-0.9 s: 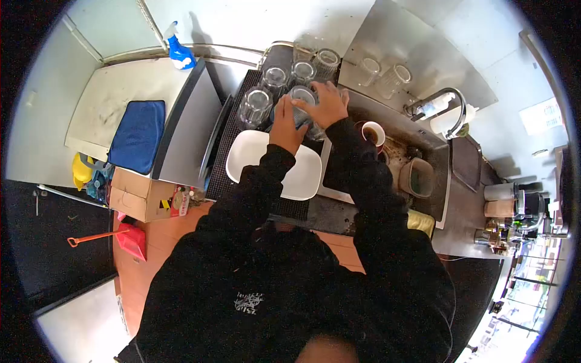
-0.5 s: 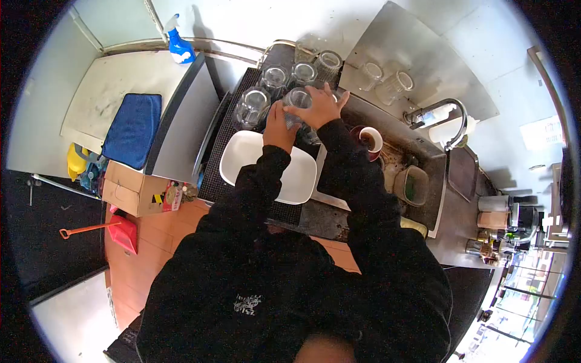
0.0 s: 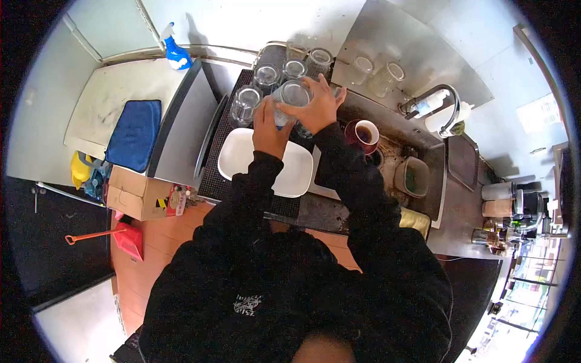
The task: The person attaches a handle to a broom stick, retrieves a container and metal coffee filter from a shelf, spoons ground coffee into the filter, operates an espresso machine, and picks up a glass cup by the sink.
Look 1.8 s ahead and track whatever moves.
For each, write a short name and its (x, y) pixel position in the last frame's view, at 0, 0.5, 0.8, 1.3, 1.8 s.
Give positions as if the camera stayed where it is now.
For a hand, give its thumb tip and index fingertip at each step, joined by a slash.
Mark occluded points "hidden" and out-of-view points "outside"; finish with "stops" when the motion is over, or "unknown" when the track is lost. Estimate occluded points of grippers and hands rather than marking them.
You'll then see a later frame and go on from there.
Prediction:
ribbed clear glass cup: (291, 98) (324, 119) (340, 154) (353, 190) (372, 210)
left hand: (290, 122)/(270, 97) (297, 132)/(315, 135) (335, 169)/(334, 144) (349, 217)/(351, 170) (365, 230)/(373, 191)
right hand: (280, 109)/(306, 81) (329, 135)/(364, 113) (329, 182)/(370, 158) (336, 208)/(367, 194) (367, 234)/(385, 225)

